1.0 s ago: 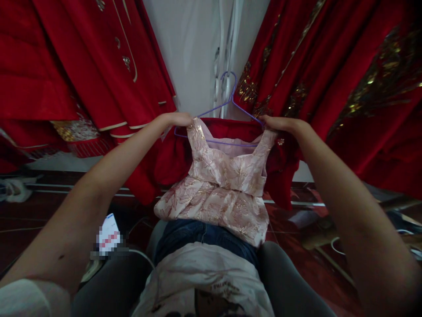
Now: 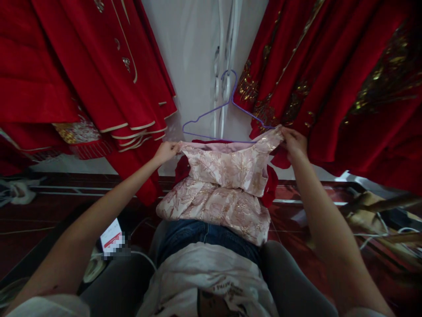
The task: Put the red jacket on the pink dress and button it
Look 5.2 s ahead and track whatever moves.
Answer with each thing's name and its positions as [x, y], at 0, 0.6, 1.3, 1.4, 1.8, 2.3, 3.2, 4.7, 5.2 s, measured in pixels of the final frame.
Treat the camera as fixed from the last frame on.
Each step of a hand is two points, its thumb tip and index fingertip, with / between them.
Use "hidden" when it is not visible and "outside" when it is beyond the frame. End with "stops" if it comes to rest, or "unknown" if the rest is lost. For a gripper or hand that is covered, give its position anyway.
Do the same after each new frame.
red jacket: [221, 142] [221, 142] [221, 142] [221, 142] [221, 142] [221, 142] [221, 142] [192, 155] [191, 149]
pink dress: [221, 187] [224, 195] [227, 194] [227, 194] [228, 193] [221, 189] [219, 188] [226, 191] [224, 190]
left hand: [182, 144]/[179, 152] [222, 156]/[221, 156] [218, 159]/[216, 160] [219, 159]/[216, 160] [225, 160]/[224, 160] [174, 137]/[175, 138] [186, 123]/[187, 122] [206, 112]/[205, 109] [205, 117]/[202, 116]
right hand: [282, 132]/[281, 131] [253, 153]/[251, 154] [294, 140]/[293, 139] [293, 134]/[292, 132] [265, 119]/[264, 118] [265, 120]/[267, 122] [265, 122]/[269, 123] [262, 121]/[266, 122] unknown

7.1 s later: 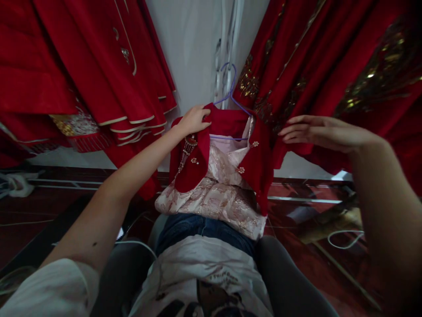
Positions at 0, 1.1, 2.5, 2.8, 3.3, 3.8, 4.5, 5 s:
red jacket: [224, 128] [224, 126] [226, 149] [227, 150] [227, 150] [227, 151] [224, 145] [224, 147]
left hand: [209, 123]/[208, 120] [213, 134]/[211, 133] [230, 143]/[229, 143] [230, 144]/[228, 144] [230, 145]/[228, 144] [230, 146]/[228, 145] [217, 144]/[224, 145] [211, 144]/[225, 148]
right hand: [291, 133]/[286, 125] [253, 133]/[257, 132] [234, 138]/[232, 134] [235, 139]/[234, 135] [233, 142]/[233, 135] [232, 143]/[231, 136] [230, 164]/[231, 141] [229, 159]/[225, 154]

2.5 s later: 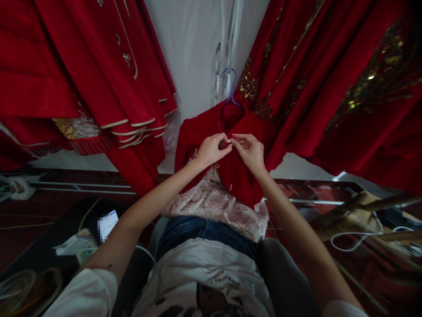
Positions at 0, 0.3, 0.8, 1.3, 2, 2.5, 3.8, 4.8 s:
left hand: [230, 145]/[229, 146] [230, 146]/[228, 146] [230, 147]/[228, 146] [230, 148]/[228, 148] [217, 146]/[224, 147] [211, 146]/[225, 150] [204, 156]/[201, 150] [205, 151]/[204, 149]
right hand: [234, 141]/[232, 136] [235, 141]/[234, 137] [233, 144]/[232, 137] [232, 145]/[231, 138] [230, 166]/[231, 144] [229, 162]/[225, 156] [208, 151]/[208, 148] [208, 149]/[205, 147]

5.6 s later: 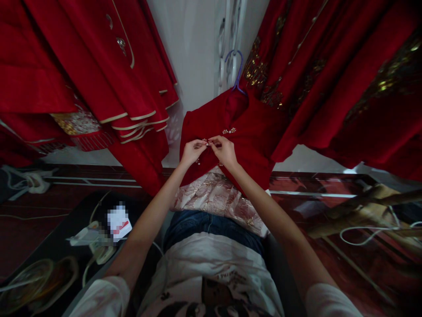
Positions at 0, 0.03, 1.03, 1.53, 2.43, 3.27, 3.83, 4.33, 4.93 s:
left hand: [208, 146]/[207, 144] [208, 147]/[206, 144] [203, 176]/[197, 165] [207, 171]/[208, 167] [212, 176]/[212, 167] [210, 173]/[209, 168] [208, 172]/[207, 170] [208, 172]/[207, 169] [208, 172]/[206, 166]
right hand: [211, 143]/[209, 140] [211, 144]/[210, 140] [223, 169]/[223, 163] [225, 166]/[226, 160] [220, 172]/[220, 167] [213, 167]/[211, 165] [212, 168]/[210, 166] [212, 169]/[209, 166] [222, 156]/[220, 156]

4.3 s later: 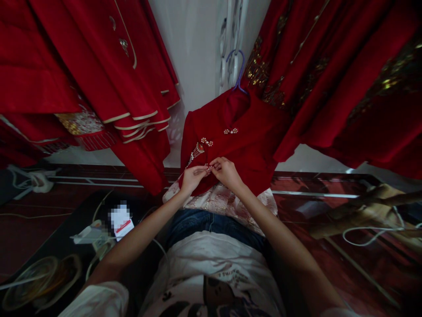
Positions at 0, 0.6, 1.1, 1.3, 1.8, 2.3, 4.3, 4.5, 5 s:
red jacket: [228, 144] [228, 145] [228, 145] [228, 145] [230, 145] [231, 146] [233, 110] [233, 115] [282, 192]
pink dress: [221, 203] [221, 203] [221, 203] [221, 203] [221, 203] [221, 203] [221, 203] [221, 203] [229, 178]
left hand: [209, 171]/[208, 168] [209, 171]/[207, 165] [210, 172]/[211, 170] [211, 170]/[211, 168] [211, 144]/[210, 143] [220, 136]/[220, 136] unknown
right hand: [214, 168]/[211, 166] [224, 155]/[222, 155] [228, 151]/[226, 150] [229, 150]/[227, 150] [233, 149]/[231, 147] [234, 149]/[232, 148] [277, 107]/[276, 110] [281, 105]/[281, 113] [284, 109]/[284, 111]

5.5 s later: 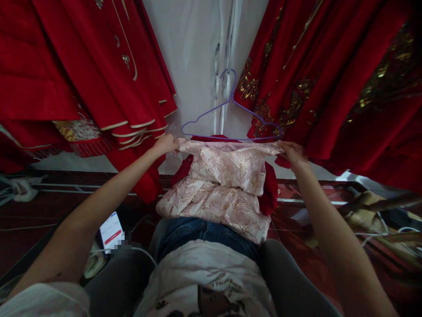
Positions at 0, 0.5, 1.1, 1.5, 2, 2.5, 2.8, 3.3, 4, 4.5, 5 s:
red jacket: [221, 140] [221, 140] [221, 140] [221, 140] [221, 140] [221, 140] [221, 140] [221, 140] [221, 140] [213, 135] [206, 130]
left hand: [180, 141]/[176, 149] [223, 155]/[219, 155] [223, 162]/[221, 164] [223, 161]/[220, 163] [225, 160]/[224, 162] [181, 130]/[184, 135] [171, 139]/[173, 143] [171, 138]/[173, 142] [182, 137]/[185, 144] unknown

